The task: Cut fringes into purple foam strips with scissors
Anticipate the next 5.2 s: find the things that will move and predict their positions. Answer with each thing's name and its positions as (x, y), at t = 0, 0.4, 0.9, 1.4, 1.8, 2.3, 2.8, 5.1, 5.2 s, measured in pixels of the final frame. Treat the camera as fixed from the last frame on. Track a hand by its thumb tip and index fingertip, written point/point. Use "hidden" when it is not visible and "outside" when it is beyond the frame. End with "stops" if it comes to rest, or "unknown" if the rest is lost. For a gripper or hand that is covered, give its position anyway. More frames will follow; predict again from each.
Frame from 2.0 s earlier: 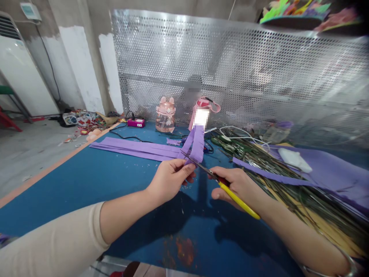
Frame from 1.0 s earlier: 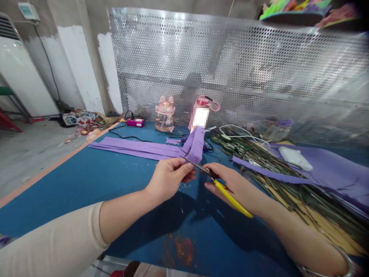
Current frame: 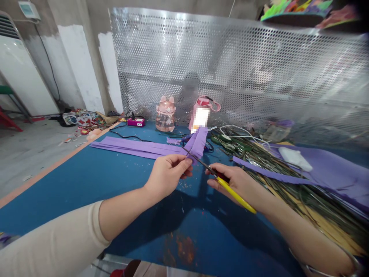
purple foam strip: (198, 142) (197, 142) (197, 142) (197, 141) (197, 142) (198, 140) (196, 140) (203, 195) (198, 273)
left hand: (194, 159)/(193, 165) (194, 158)/(192, 167) (193, 157)/(191, 166) (194, 158)/(191, 168) (191, 159)/(193, 167) (190, 155)/(188, 165) (187, 152)/(187, 159) unknown
right hand: (207, 180)/(210, 180) (213, 183)/(205, 184) (212, 183)/(205, 183) (214, 185)/(205, 185) (211, 181)/(210, 187) (208, 181)/(211, 187) (221, 184)/(204, 183) (224, 201)/(240, 144) (225, 214)/(222, 184)

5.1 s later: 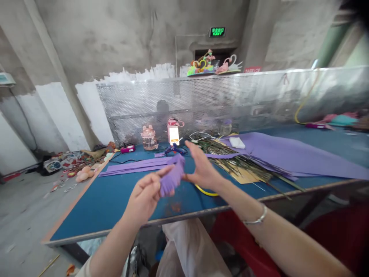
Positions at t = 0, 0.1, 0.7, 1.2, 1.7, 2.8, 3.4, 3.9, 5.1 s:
scissors with yellow and red handles: (202, 189) (202, 189) (202, 189) (187, 163) (197, 171) (204, 176) (204, 176) (204, 176) (208, 178)
purple foam strip: (175, 174) (182, 211) (270, 156) (227, 149) stops
purple foam strip: (134, 171) (134, 171) (134, 171) (134, 171) (144, 172) (113, 205) (146, 206) (164, 194) (148, 187)
left hand: (158, 181)/(156, 189) (158, 208)/(158, 221) (193, 152)/(193, 155) (165, 190)/(164, 181) (148, 172)/(148, 173) (125, 198)/(127, 186) (156, 210)/(159, 197) (121, 196)/(119, 201) (169, 182)/(167, 179)
right hand: (181, 171)/(182, 146) (179, 174)/(177, 164) (251, 141)/(250, 140) (209, 187)/(201, 180) (215, 185)/(210, 181) (157, 211)/(156, 217) (187, 192)/(187, 196) (200, 183)/(200, 186) (212, 183)/(208, 174)

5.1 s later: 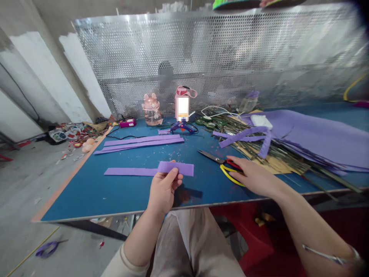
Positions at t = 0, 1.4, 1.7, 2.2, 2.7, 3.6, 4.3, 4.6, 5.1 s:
scissors with yellow and red handles: (223, 163) (189, 130) (180, 141) (184, 138) (186, 143) (187, 145) (189, 145) (191, 145) (187, 145)
purple foam strip: (150, 171) (143, 146) (141, 146) (142, 147) (144, 152) stops
left hand: (178, 168)/(174, 162) (169, 128)/(173, 137) (168, 126)/(173, 133) (173, 126)/(179, 130) (176, 131)/(178, 135) (176, 131)/(181, 138) (176, 132)/(181, 138) (175, 131)/(180, 138) (172, 128)/(179, 132)
right hand: (228, 169)/(223, 158) (182, 135)/(182, 131) (182, 149)/(175, 145) (186, 143)/(176, 138) (189, 148)/(178, 146) (189, 146)/(181, 150) (184, 146)/(186, 152) (183, 147)/(187, 150) (180, 157)/(177, 140)

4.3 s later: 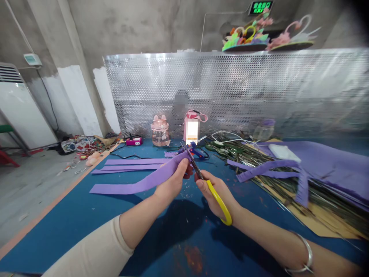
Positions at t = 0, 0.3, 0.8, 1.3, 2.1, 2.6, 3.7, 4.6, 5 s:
left hand: (187, 159)/(192, 168) (186, 158)/(191, 167) (182, 154)/(190, 160) (185, 157)/(194, 165) (187, 158)/(194, 170) (184, 159)/(191, 168) (188, 160)/(193, 170) (182, 156)/(186, 164) (187, 158)/(191, 169)
right hand: (195, 179)/(197, 185) (194, 180)/(198, 184) (191, 194)/(187, 169) (191, 193)/(188, 170) (192, 185)/(190, 178) (191, 186)/(192, 176) (194, 186)/(191, 175) (195, 189)/(190, 175) (201, 187)/(190, 176)

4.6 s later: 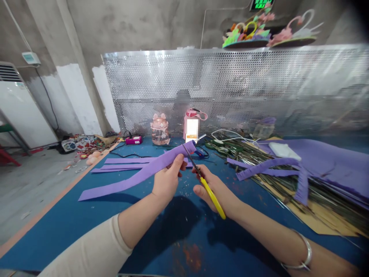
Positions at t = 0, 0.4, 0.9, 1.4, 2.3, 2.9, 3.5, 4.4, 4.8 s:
left hand: (181, 154)/(185, 162) (186, 157)/(190, 168) (186, 156)/(191, 166) (187, 157)/(191, 165) (185, 156)/(189, 165) (185, 156)/(190, 165) (184, 155)/(188, 165) (188, 158)/(191, 165) (188, 158)/(191, 165)
right hand: (194, 187)/(189, 173) (200, 185)/(189, 175) (205, 181)/(188, 177) (201, 180)/(193, 183) (203, 180)/(192, 176) (200, 176)/(194, 181) (191, 190)/(186, 171) (206, 179)/(189, 175) (202, 177)/(195, 183)

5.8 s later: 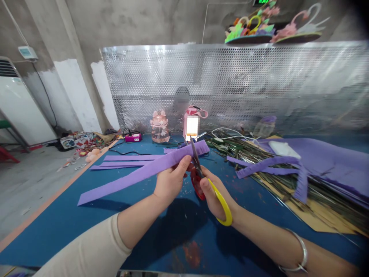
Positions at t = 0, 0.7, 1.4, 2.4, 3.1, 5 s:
left hand: (188, 156)/(191, 164) (184, 154)/(189, 163) (185, 156)/(190, 165) (184, 156)/(190, 163) (185, 155)/(190, 166) (181, 153)/(186, 163)
right hand: (203, 179)/(188, 174) (200, 170)/(197, 177) (202, 176)/(194, 174) unknown

